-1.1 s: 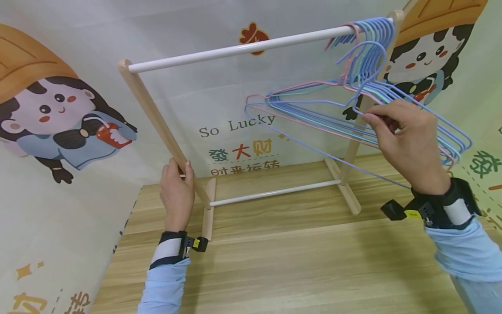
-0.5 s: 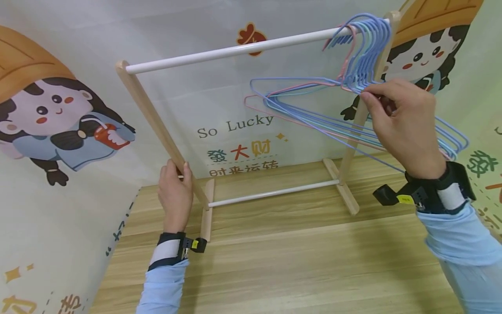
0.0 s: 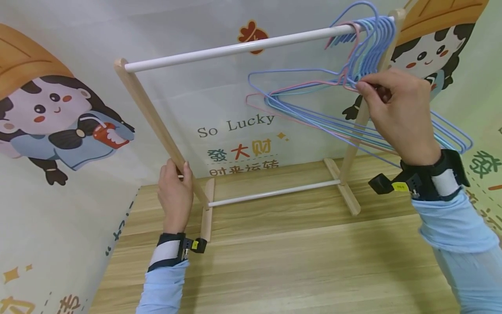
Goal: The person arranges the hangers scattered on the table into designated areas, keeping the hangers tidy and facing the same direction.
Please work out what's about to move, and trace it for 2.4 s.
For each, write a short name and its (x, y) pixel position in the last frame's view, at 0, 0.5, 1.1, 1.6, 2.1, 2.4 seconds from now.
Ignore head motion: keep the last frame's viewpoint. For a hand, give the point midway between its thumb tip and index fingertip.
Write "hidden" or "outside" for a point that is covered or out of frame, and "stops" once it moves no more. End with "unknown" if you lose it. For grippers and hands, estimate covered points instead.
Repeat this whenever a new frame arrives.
blue wire hanger: (343, 103) (339, 112) (332, 113) stops
right hand: (347, 89) (341, 95) (353, 102) (387, 90) (384, 94) (377, 101)

